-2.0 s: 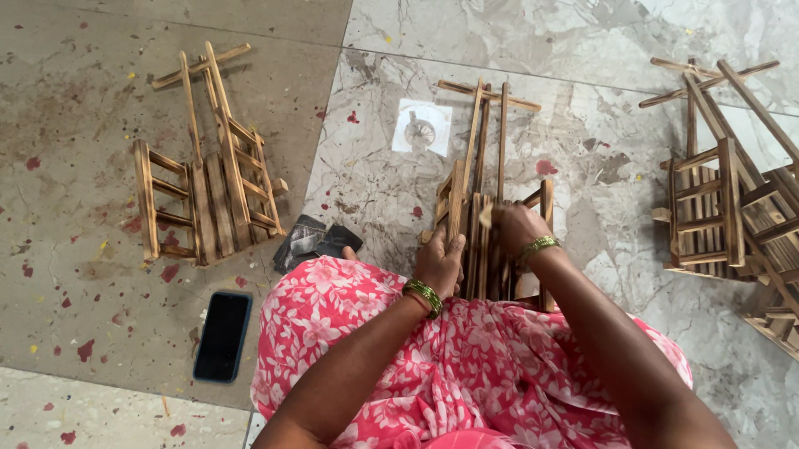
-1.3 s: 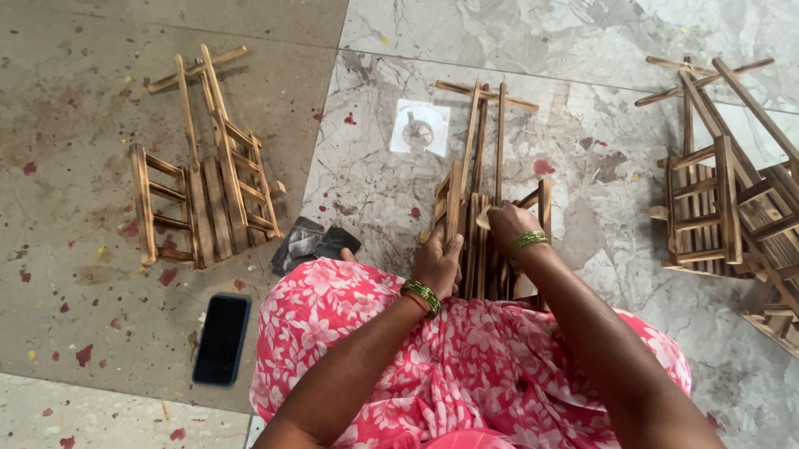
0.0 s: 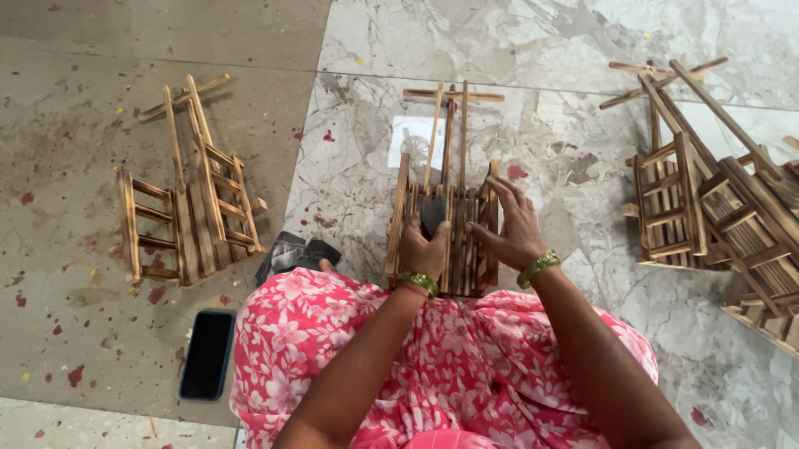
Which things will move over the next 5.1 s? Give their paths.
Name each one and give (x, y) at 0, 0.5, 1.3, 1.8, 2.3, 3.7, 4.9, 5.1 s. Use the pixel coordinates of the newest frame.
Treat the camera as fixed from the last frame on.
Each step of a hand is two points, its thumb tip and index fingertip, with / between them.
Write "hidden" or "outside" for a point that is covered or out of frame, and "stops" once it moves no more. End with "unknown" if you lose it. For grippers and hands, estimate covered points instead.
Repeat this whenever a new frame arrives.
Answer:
small piece of sandpaper: (432, 216) (439, 216) (447, 239) (452, 241) hidden (447, 239) (456, 216) (455, 212)
left hand: (446, 223)/(436, 217) (449, 219)/(442, 227) (443, 237)/(450, 238) (452, 244)/(450, 245) (447, 263)/(448, 266) (446, 251)/(450, 255) (462, 225)/(466, 223) (454, 257)/(459, 255)
right hand: (476, 232)/(491, 182) (485, 223)/(493, 179) (487, 236)/(494, 182) (487, 233)/(493, 175) (488, 230)/(494, 177) (482, 221)/(495, 174) (477, 212)/(489, 175) (477, 211)/(490, 175)

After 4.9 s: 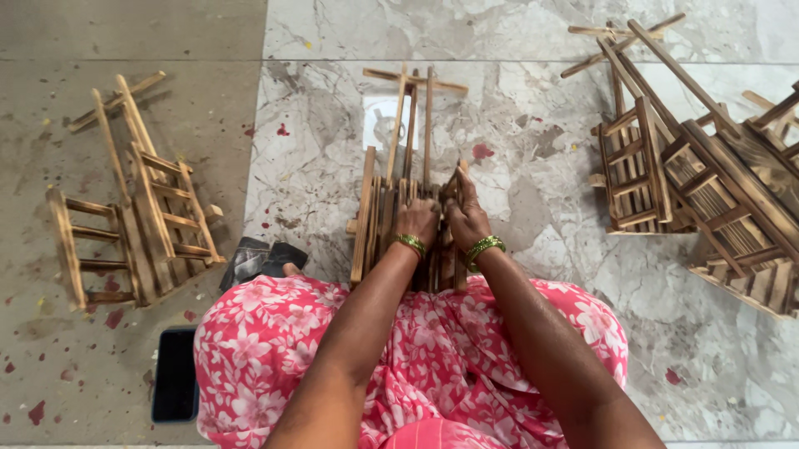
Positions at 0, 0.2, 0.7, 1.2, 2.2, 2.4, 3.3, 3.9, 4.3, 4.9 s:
wooden toy cart with narrow slats: (411, 220) (410, 222) (409, 221) (408, 221) (410, 220) (414, 218) (424, 208) stops
small piece of sandpaper: (428, 200) (426, 196) (420, 188) (419, 201) (417, 226) (417, 230) (419, 252) (422, 207) (415, 253) (435, 212)
left hand: (434, 209)/(439, 206) (430, 241)/(434, 239) (419, 194)/(420, 190) (435, 240)/(437, 240) (417, 229)/(423, 226) (417, 261)/(423, 257) (416, 261)/(424, 255) (424, 213)/(434, 211) (415, 261)/(423, 261) (443, 221)/(449, 220)
right hand: (447, 195)/(456, 155) (447, 195)/(457, 156) (446, 197)/(456, 157) (445, 191)/(456, 152) (450, 199)/(456, 160) (452, 189)/(457, 149) (463, 192)/(499, 152) (461, 191)/(497, 153) (464, 188)/(499, 149) (465, 186)/(496, 147)

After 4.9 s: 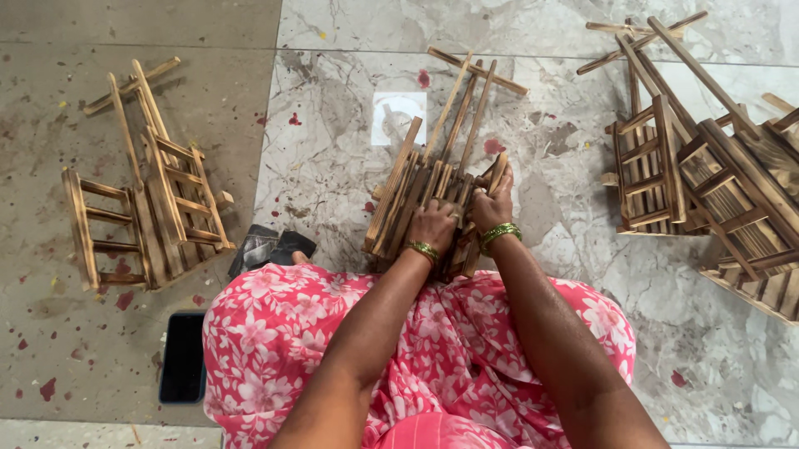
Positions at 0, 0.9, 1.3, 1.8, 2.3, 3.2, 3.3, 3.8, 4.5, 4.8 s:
wooden toy cart with narrow slats: (434, 206) (437, 200) (421, 206) (421, 206) (421, 206) (421, 206) (421, 206) (421, 206) (442, 205) (451, 208)
small piece of sandpaper: (443, 207) (411, 200) (397, 217) (399, 218) (403, 218) (405, 225) (405, 225) (405, 225) (422, 221) (431, 201)
left hand: (451, 216)/(457, 216) (424, 211)/(421, 199) (413, 223)/(410, 214) (411, 227)/(411, 214) (413, 234)/(420, 204) (480, 324)/(473, 319) (486, 338)/(477, 335) (487, 362)/(491, 355) (405, 234)/(388, 188) (421, 224)/(407, 174)
right hand: (475, 181)/(508, 143) (474, 179)/(511, 140) (511, 174)/(510, 165) (530, 219)/(511, 214) (568, 197)/(556, 191) (528, 202)/(525, 198) (533, 201)/(528, 196) (511, 170)/(505, 166) (420, 254)/(415, 234) (434, 230)/(425, 214)

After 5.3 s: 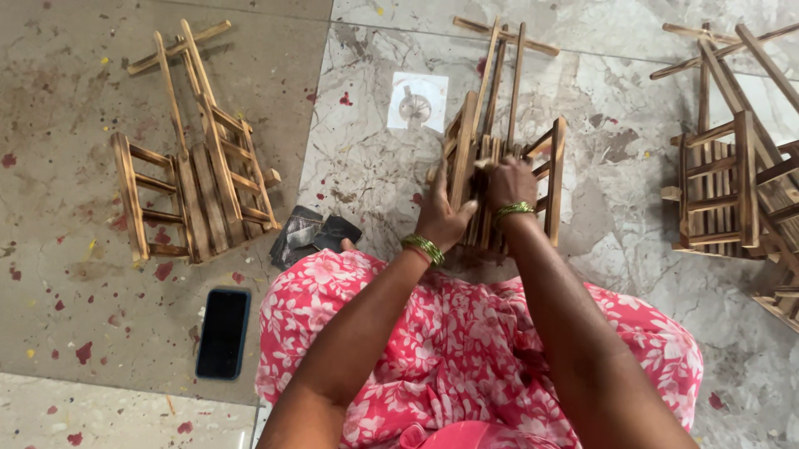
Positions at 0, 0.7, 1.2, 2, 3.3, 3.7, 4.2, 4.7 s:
wooden toy cart with narrow slats: (492, 178) (486, 172) (485, 174) (489, 204) (489, 212) (488, 212) (488, 212) (443, 174)
small piece of sandpaper: (487, 167) (468, 200) (470, 212) (468, 210) (476, 180) (481, 181) (498, 169) (568, 170)
left hand: (472, 202)/(440, 154) (447, 192)/(432, 154) (448, 192)/(433, 153) (447, 236)/(438, 183) (461, 233)/(437, 178) (461, 231)/(439, 179) (460, 229)/(438, 175) (427, 172)/(393, 131)
right hand: (485, 176)/(488, 172) (470, 205)/(463, 204) (480, 218)/(463, 211) (467, 227)/(463, 219) (481, 189)/(481, 187) (483, 193)/(483, 194) (506, 173)/(507, 179) (569, 172)/(566, 162)

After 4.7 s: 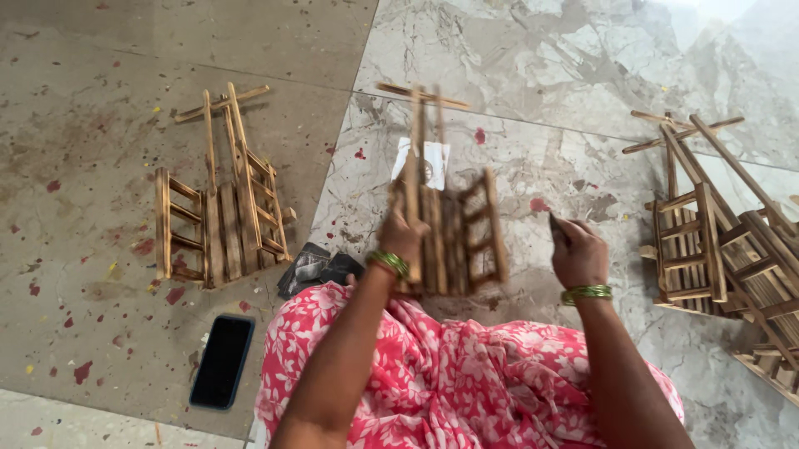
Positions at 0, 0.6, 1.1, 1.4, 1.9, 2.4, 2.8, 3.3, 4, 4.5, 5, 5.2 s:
wooden toy cart with narrow slats: (442, 224) (323, 190) (300, 185) (316, 180) stops
small piece of sandpaper: (556, 227) (664, 265) (769, 307) (788, 304) (727, 242) (479, 245) (465, 256) (543, 256) (490, 235) hidden hidden hidden
wooden toy cart with wide planks: (750, 247) (750, 247) outside outside outside (525, 234) (506, 239) (504, 244) (497, 251) stops
left hand: (428, 222)/(399, 184) (279, 180)/(259, 156) (249, 184)/(214, 160) (302, 188)/(271, 152) (427, 253)/(423, 212) (448, 260)/(448, 233) (442, 241)/(434, 224) (474, 302)/(472, 256) (469, 305)/(446, 241) (457, 311)/(446, 253) (460, 307)/(441, 250) (459, 300)/(445, 248)
right hand: (557, 229)/(554, 220) (661, 275)/(668, 272) (778, 319)/(789, 327) (766, 310)/(777, 311) (749, 269)/(764, 259) (485, 248)/(489, 250) (476, 263)/(475, 266) (550, 258)/(554, 257) (492, 244)/(490, 233) (476, 295)/(474, 282) (471, 310)/(472, 298) (475, 286)/(481, 276)

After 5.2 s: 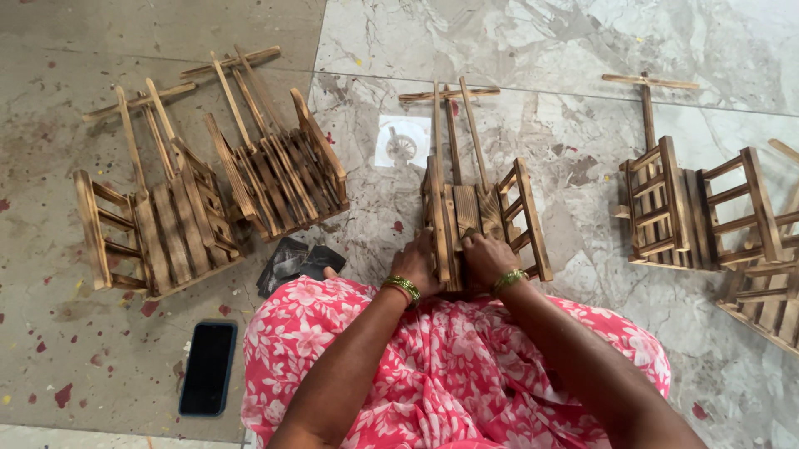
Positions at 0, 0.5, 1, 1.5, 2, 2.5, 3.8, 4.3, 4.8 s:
small piece of sandpaper: hidden hidden hidden hidden hidden hidden (471, 242) (484, 227) (473, 228)
left hand: (447, 277)/(429, 227) (444, 267)/(433, 217) (443, 265)/(429, 215) (445, 271)/(434, 220) (452, 276)/(449, 232) (449, 276)/(442, 229) (456, 278)/(439, 227) (453, 282)/(436, 227) (453, 266)/(430, 217)
right hand: (463, 261)/(468, 251) (449, 282)/(448, 260) (454, 268)/(444, 268) (454, 267)/(452, 259) (460, 266)/(455, 257) (455, 259)/(457, 257) (477, 246)/(475, 246) (496, 222)/(485, 216) (485, 234)/(475, 224)

